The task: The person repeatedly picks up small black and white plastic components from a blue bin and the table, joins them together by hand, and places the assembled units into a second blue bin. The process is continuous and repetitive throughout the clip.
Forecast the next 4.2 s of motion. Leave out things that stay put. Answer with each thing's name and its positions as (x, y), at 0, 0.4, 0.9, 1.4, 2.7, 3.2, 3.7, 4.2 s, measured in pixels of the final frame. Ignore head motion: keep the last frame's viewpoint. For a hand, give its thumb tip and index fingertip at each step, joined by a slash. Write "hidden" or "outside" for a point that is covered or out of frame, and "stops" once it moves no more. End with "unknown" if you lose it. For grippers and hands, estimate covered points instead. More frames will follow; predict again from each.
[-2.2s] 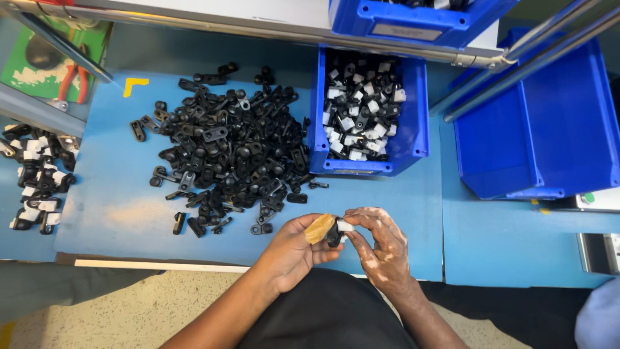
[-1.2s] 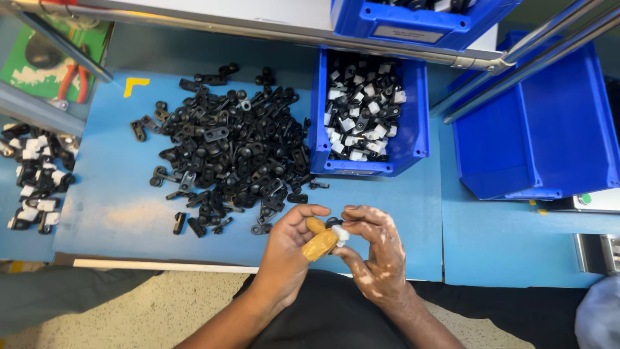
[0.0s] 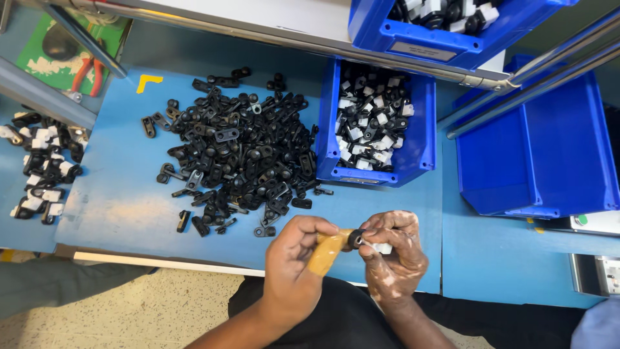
black plastic link: (355, 238) (342, 243) (347, 243) (356, 239) hidden hidden hidden hidden
white plastic block with pin: (382, 248) (349, 261) (340, 261) (370, 252) hidden hidden hidden hidden
black plastic link: (301, 203) (301, 203) (301, 203) (301, 203) (326, 240) (337, 215) (343, 238) (349, 249)
white plastic block with pin: hidden hidden hidden (341, 229) (339, 234) (342, 227) (349, 246) (374, 257)
left hand: (339, 243)/(333, 228) (321, 229)/(328, 210) (333, 239)/(331, 228) (297, 225)/(305, 211) (322, 232)/(329, 229) (326, 231)/(326, 209) (329, 249)/(323, 232) (331, 252)/(329, 236)
right hand: (362, 248)/(372, 236) (332, 270)/(356, 249) (326, 264)/(357, 249) (376, 262)/(365, 238) (347, 235)/(341, 225) (337, 239)/(351, 219) (337, 258)/(356, 240) (350, 261)/(361, 249)

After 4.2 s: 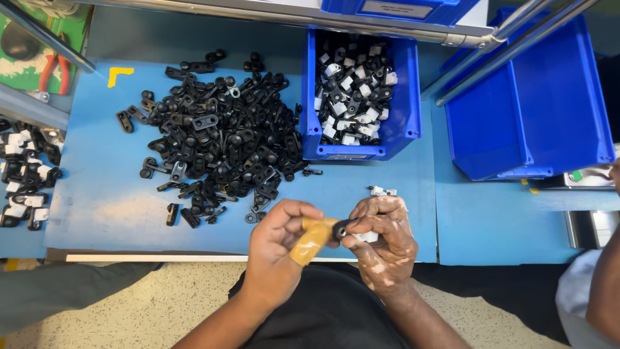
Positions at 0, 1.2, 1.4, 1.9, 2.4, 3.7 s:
white plastic block with pin: (366, 236) (385, 127) hidden hidden hidden hidden
black plastic link: hidden hidden hidden hidden (299, 212) (345, 244)
white plastic block with pin: hidden hidden hidden hidden (348, 199) (355, 234)
left hand: (323, 234)/(320, 218) (296, 194)/(305, 172) (277, 214)/(279, 196) (296, 221)/(300, 203) (289, 228)/(300, 198) (337, 238)/(344, 222)
right hand: (342, 242)/(353, 229) (379, 170)/(408, 143) (424, 165)/(439, 156) (330, 206)/(338, 182) (344, 205)/(344, 193) (358, 236)/(355, 222)

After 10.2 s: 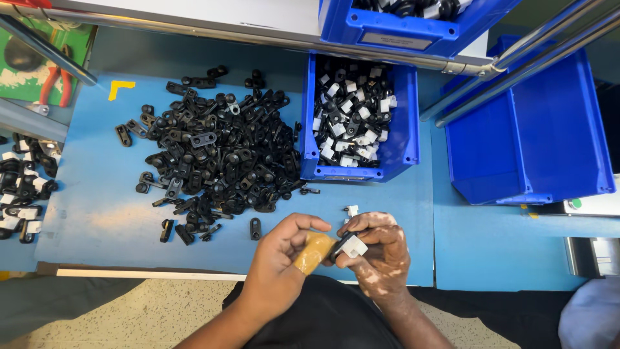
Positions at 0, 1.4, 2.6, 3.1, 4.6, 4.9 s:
black plastic link: (339, 247) (355, 243) (354, 187) hidden hidden hidden
white plastic block with pin: (354, 247) (350, 267) (362, 190) hidden hidden hidden
black plastic link: (256, 229) (256, 229) (251, 232) (285, 224) (340, 233) (345, 254)
white plastic block with pin: hidden hidden hidden (336, 215) (348, 243) (357, 252)
left hand: (323, 251)/(328, 231) (340, 245)/(338, 224) (263, 239)/(261, 221) (282, 244)/(289, 225) (336, 248)/(333, 225) (331, 262)/(336, 235)
right hand: (338, 260)/(363, 238) (339, 272)/(359, 252) (360, 222)/(379, 199) (336, 217)/(336, 204) (341, 255)/(364, 231) (344, 263)/(369, 232)

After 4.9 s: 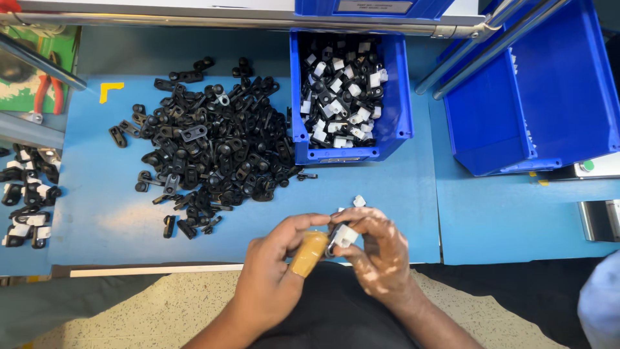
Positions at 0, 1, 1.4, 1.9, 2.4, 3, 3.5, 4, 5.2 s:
black plastic link: (333, 239) (333, 225) (345, 233) (346, 255) hidden hidden hidden hidden hidden
white plastic block with pin: (345, 237) (348, 236) (340, 255) (346, 271) hidden hidden hidden hidden hidden
black plastic link: hidden hidden hidden hidden hidden (314, 227) (322, 242) (324, 243) (328, 243)
white plastic block with pin: (359, 202) (359, 202) (359, 202) (359, 202) (360, 211) (346, 213) (336, 228) (334, 231) (354, 247)
left hand: (320, 249)/(323, 222) (312, 243)/(313, 219) (326, 241)/(326, 218) (312, 236)/(311, 216) (304, 197)/(308, 181) (302, 234)/(307, 209) (310, 235)/(321, 228) (316, 251)/(316, 226) (315, 254)/(312, 239)
right hand: (335, 249)/(354, 216) (332, 242)/(339, 228) (323, 268)/(348, 242) (334, 288)/(350, 261) (359, 218)/(362, 200) (348, 223)/(346, 206) (340, 233)/(337, 219) (332, 241)/(332, 225) (328, 253)/(337, 243)

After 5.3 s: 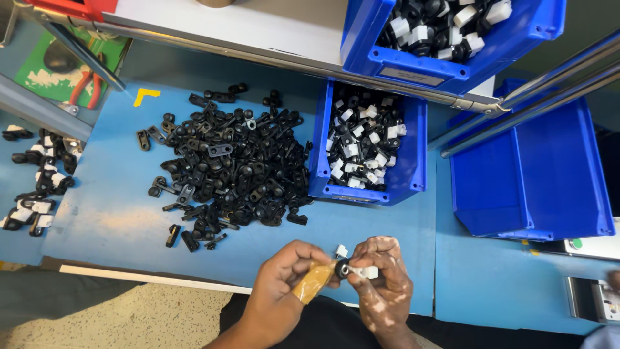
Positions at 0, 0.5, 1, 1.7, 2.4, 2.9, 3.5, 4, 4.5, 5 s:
black plastic link: (343, 269) (341, 269) (347, 274) (341, 286) hidden hidden hidden hidden hidden hidden
white plastic block with pin: (368, 272) (343, 282) (345, 291) (345, 307) hidden hidden hidden hidden hidden hidden
black plastic link: (297, 219) (297, 219) (297, 219) (306, 226) (314, 233) (329, 255) (341, 252) (345, 257) (352, 265) (352, 242)
white plastic block with pin: (341, 251) (341, 251) (341, 251) (341, 251) (339, 257) (346, 259) (347, 255) (354, 254) (365, 265) (363, 258)
left hand: (328, 281)/(329, 260) (342, 263)/(337, 240) (339, 264)/(342, 249) (317, 229)/(330, 226) (308, 245)/(316, 225) (322, 249)/(331, 258) (323, 265)/(332, 237) (322, 265)/(328, 244) (340, 258)/(341, 242) (346, 252)/(343, 229)
right hand: (346, 275)/(353, 266) (337, 290)/(345, 266) (326, 301)/(359, 280) (343, 312)/(372, 257) (337, 262)/(337, 252) (346, 267)/(349, 255) (345, 271)/(352, 246) (346, 262)/(360, 245) (351, 269)/(365, 248) (356, 265)/(364, 250)

